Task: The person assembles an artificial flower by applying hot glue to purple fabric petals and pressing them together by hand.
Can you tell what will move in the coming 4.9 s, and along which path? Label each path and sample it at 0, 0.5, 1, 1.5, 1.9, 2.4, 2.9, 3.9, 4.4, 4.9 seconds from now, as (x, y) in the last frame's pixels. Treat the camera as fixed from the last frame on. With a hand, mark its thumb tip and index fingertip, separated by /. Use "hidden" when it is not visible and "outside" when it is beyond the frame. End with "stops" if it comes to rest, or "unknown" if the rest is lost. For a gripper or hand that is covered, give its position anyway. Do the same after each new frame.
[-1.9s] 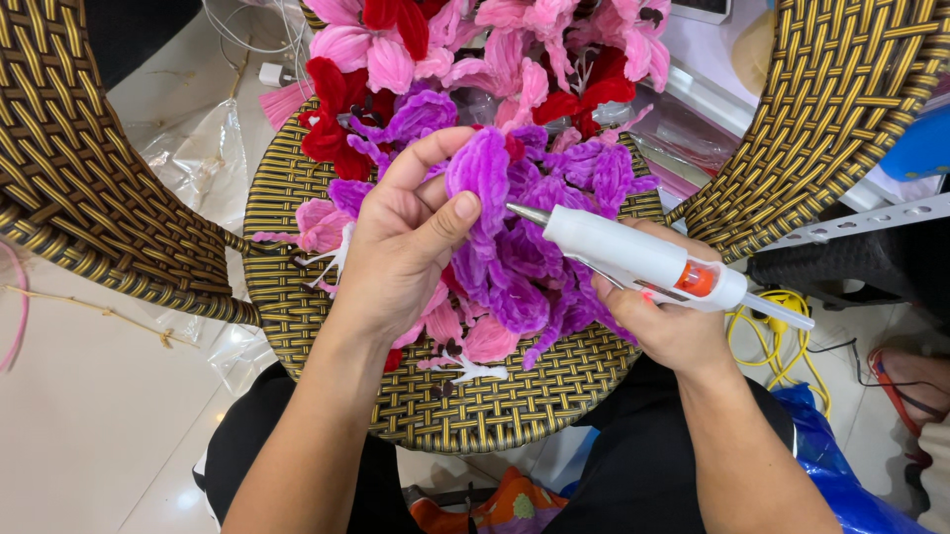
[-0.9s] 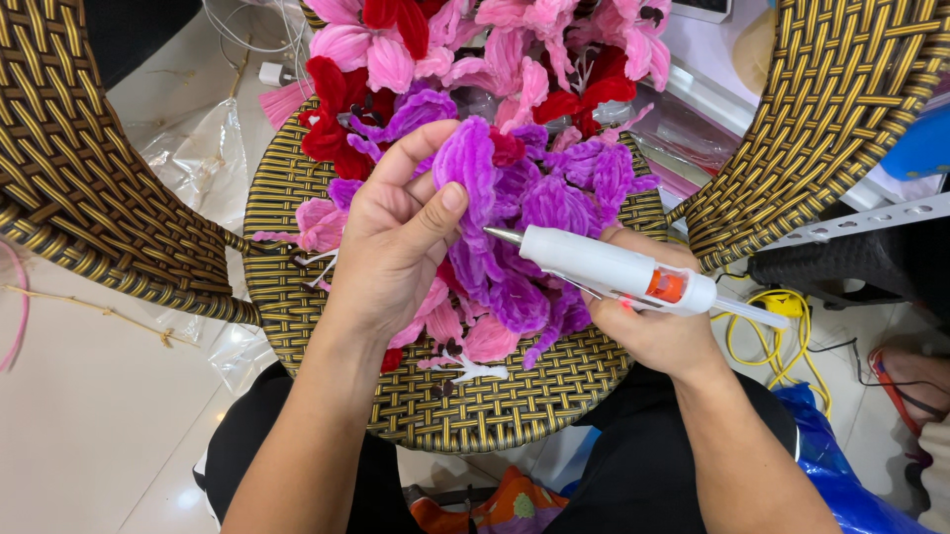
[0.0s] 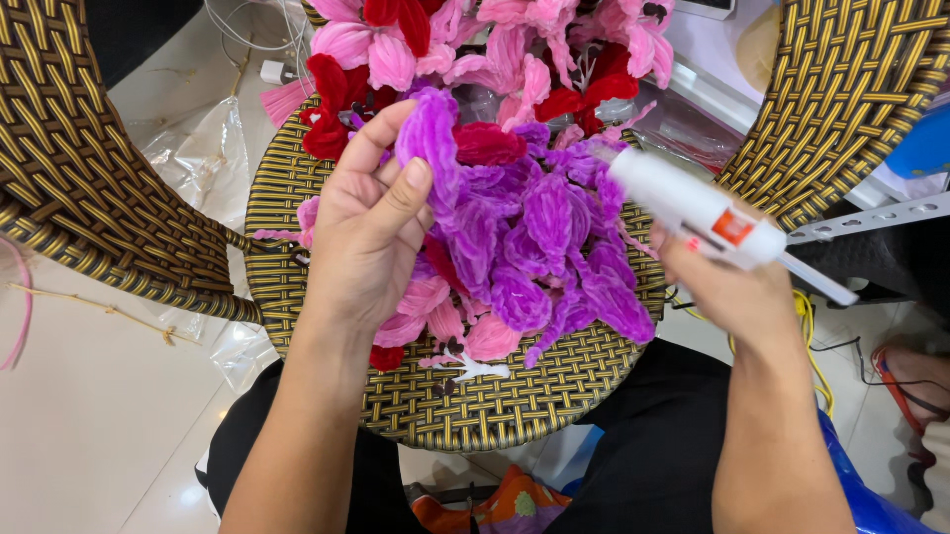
white hot glue gun: (692, 211) (636, 208) (644, 212) stops
purple petal flower piece: (430, 145) (410, 136) (418, 143) (448, 160) (463, 167) (466, 169) (467, 167) (484, 173) (478, 172) (478, 189)
purple fabric petal: (552, 215) (552, 215) (554, 195) (555, 172) (548, 174) (546, 176) (545, 181) (558, 179) (555, 175) (543, 187)
left hand: (428, 171)/(416, 108) (400, 156)/(386, 100) (419, 170)/(393, 104) (450, 194)/(416, 109) (460, 201)/(432, 124) (468, 201)/(437, 129) (471, 203)/(432, 134) (504, 238)/(469, 135) (500, 236)/(467, 240) (496, 258)/(502, 252)
right hand: (657, 238)/(664, 217) (642, 262)/(662, 201) (459, 274)/(485, 263) (543, 221)/(545, 177) (532, 220)/(535, 178) (526, 223)/(534, 186) (521, 228)/(528, 190) (532, 228)/(543, 188) (531, 226)/(542, 184) (529, 240)/(526, 210)

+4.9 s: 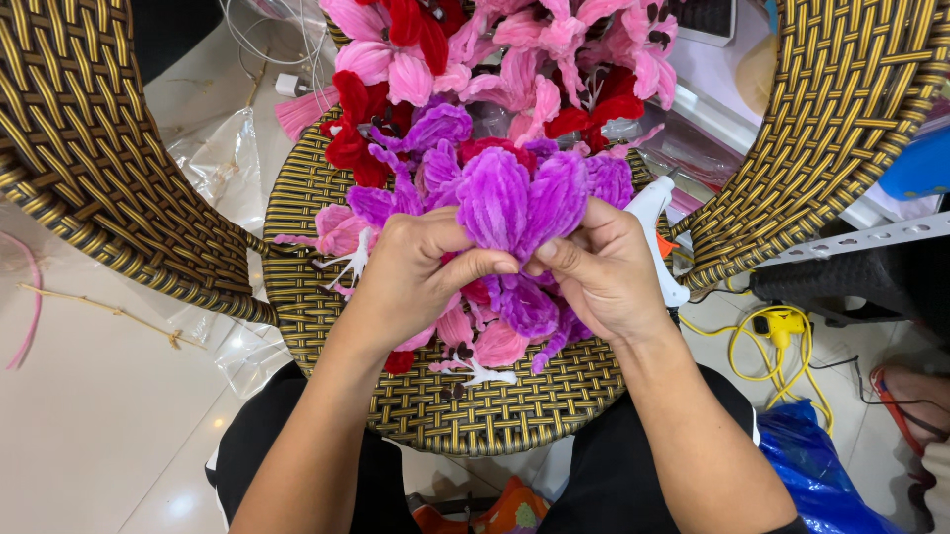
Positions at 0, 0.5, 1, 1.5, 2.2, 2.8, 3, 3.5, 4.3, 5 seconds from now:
white hot glue gun: (655, 225) (655, 225) (655, 225) (655, 225) (655, 225) (642, 223) (656, 216) (618, 319) (602, 315) (591, 322)
purple petal flower piece: (494, 200) (493, 202) (504, 210) (500, 230) (464, 226) (430, 214) (423, 216) (435, 224) stops
purple fabric petal: (554, 200) (551, 200) (557, 209) (550, 224) (506, 217) (440, 211) (432, 213) (444, 221) stops
left hand: (511, 265)/(516, 260) (527, 261)/(514, 283) (529, 264)/(534, 269) (487, 232)/(507, 190) (507, 229)/(467, 198) (416, 183)/(417, 169) (406, 182)/(413, 166) (417, 189)/(430, 173) (426, 195)/(433, 177) (420, 190)/(427, 176)
right hand: (542, 249)/(539, 221) (534, 249)/(535, 222) (555, 228)/(540, 215) (552, 240)/(533, 221) (491, 262)/(504, 235) (635, 268)/(665, 226) (657, 257)/(680, 213) (591, 348)/(598, 303) (575, 345)/(579, 310) (564, 350)/(571, 316)

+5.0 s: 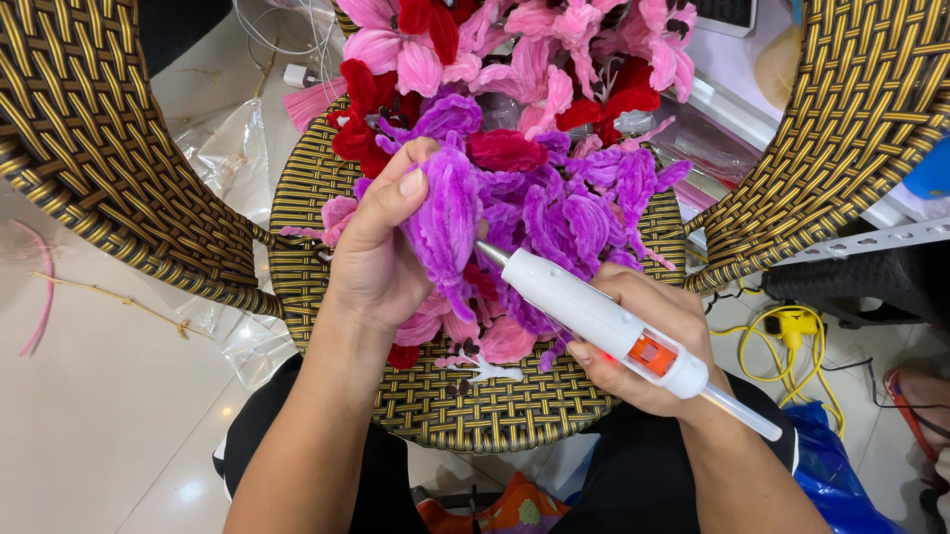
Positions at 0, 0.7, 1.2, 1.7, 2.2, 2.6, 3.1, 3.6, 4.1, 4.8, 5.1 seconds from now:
white hot glue gun: (601, 319) (583, 328) (574, 337) (655, 298) (665, 204) (659, 216) (649, 221) stops
purple petal flower piece: (441, 220) (434, 214) (430, 214) (414, 203) (392, 190) (377, 182) (387, 181) (385, 179) (398, 178) (382, 174) (363, 170)
purple fabric petal: (450, 217) (441, 211) (438, 211) (421, 200) (399, 188) (383, 179) (393, 178) (391, 176) (406, 174) (394, 170) (371, 165)
purple fabric petal: (586, 225) (586, 225) (586, 225) (586, 225) (586, 225) (586, 225) (549, 209) (518, 196) (524, 179) hidden hidden
left hand: (426, 181)/(434, 166) (413, 177)/(422, 163) (409, 178)/(419, 163) (395, 175)/(397, 154) (367, 164)/(373, 137) (351, 154)/(358, 132) (357, 148)/(365, 127) (360, 145)/(359, 128) (381, 146)/(372, 137) (364, 141)/(358, 129) (332, 131)/(325, 126)
right hand: (572, 348)/(580, 313) (558, 359)/(574, 327) (552, 366)/(569, 328) (622, 334)/(633, 298) (654, 252)/(671, 236) (651, 233)/(682, 220) (525, 262)/(526, 257) (534, 205)/(533, 199) (537, 190)/(546, 158) (473, 227)/(480, 161) (466, 201)/(419, 175)

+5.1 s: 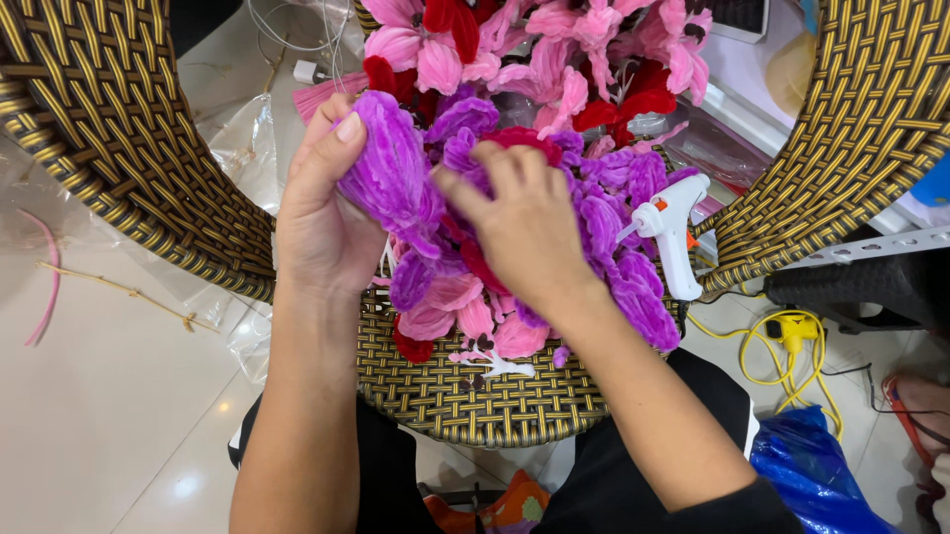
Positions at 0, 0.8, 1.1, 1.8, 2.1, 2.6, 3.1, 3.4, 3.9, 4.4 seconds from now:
purple petal flower piece: (389, 166) (429, 180) (442, 178) (467, 190) (474, 194) (477, 198) (481, 200) (487, 202) (486, 197) (485, 188)
purple fabric petal: (396, 162) (438, 175) (451, 173) (475, 186) (481, 190) (483, 192) (489, 196) (493, 198) (492, 192) (492, 183)
purple fabric petal: (497, 184) (534, 165) (550, 172) (548, 192) (544, 196) (545, 198) (547, 197) (549, 198) (550, 188) (547, 175)
left hand: (361, 128)/(353, 122) (414, 145)/(400, 136) (424, 145)/(414, 131) (447, 157)/(442, 141) (456, 163)/(450, 148) (459, 166)/(453, 148) (466, 176)/(456, 155) (475, 181)/(459, 152) (480, 168)/(461, 142) (472, 156)/(458, 135)
right hand: (482, 199)/(436, 173) (545, 189)/(544, 157) (546, 218)/(549, 169) (525, 241)/(533, 204) (521, 247)/(529, 207) (521, 251)/(527, 211) (523, 253)/(528, 211) (527, 253)/(532, 221) (524, 235)/(524, 206) (540, 229)/(527, 259)

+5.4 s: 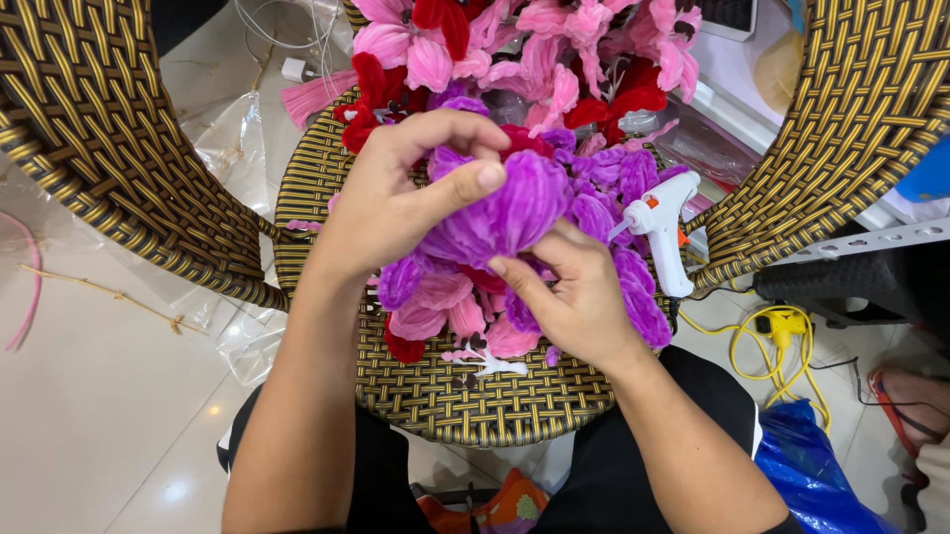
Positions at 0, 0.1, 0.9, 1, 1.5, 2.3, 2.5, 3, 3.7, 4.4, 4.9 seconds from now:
purple petal flower piece: (472, 220) (465, 230) (470, 235) (471, 235) (544, 147) (534, 144) (533, 145) (522, 151) (516, 157) stops
purple fabric petal: (475, 223) (468, 242) (470, 247) (471, 247) (562, 133) (562, 127) (561, 124) (545, 137) (535, 143) stops
purple fabric petal: (528, 200) (512, 212) (511, 201) (512, 198) (620, 145) (611, 149) (612, 145) (599, 160) stops
left hand: (509, 177)/(510, 140) (526, 203)/(524, 174) (531, 212)/(519, 168) (532, 209)/(517, 167) (489, 170)/(481, 161) (537, 202)/(528, 199) (544, 205)/(537, 209) (545, 214)/(543, 208) (547, 208)/(542, 199) (556, 215)/(551, 195) (548, 206)/(546, 190)
right hand: (496, 256)/(486, 248) (487, 267)/(486, 250) (484, 268)/(503, 282) (486, 264)/(491, 269) (562, 201)/(554, 198) (581, 203)/(561, 217) (572, 192)/(567, 185) (559, 210)/(558, 192) (541, 222)/(539, 218) (574, 196)/(570, 177) (571, 202)/(569, 181)

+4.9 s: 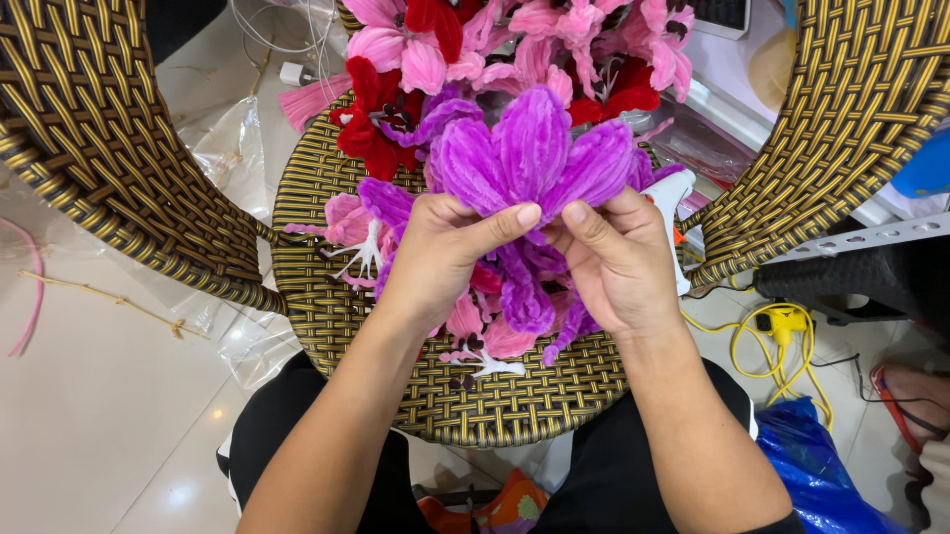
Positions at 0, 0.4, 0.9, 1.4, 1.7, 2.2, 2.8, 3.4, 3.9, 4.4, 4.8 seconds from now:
purple petal flower piece: (509, 160) (510, 165) (517, 181) (518, 190) (490, 208) (488, 227) (487, 250) (482, 220) (491, 219) (486, 192) (440, 280)
purple fabric petal: (533, 144) (534, 152) (545, 168) (543, 179) (505, 196) (493, 222) (481, 242) (469, 209) (491, 216) (496, 181) (440, 271)
purple fabric petal: (594, 166) (592, 170) (605, 182) (604, 188) (566, 209) (546, 228) (537, 237) (519, 193) (541, 190) (552, 166) (449, 249)
left hand: (542, 206)/(539, 190) (545, 220)/(545, 192) (549, 238)/(553, 208) (539, 241)/(522, 162) (525, 226)/(464, 101) (525, 253)/(528, 184) (516, 239)/(518, 200) (502, 201)/(491, 168) (490, 198)/(487, 114) (417, 151)/(401, 149) (363, 236)/(406, 204)
right hand: (565, 202)/(563, 181) (562, 211)/(556, 183) (585, 212)/(577, 196) (562, 216)/(567, 218) (526, 237)/(536, 247) (514, 262)/(505, 249) (569, 241)/(528, 256) (502, 264)/(498, 242) (514, 258)/(517, 253) (525, 243)/(512, 217) (492, 294)/(473, 281)

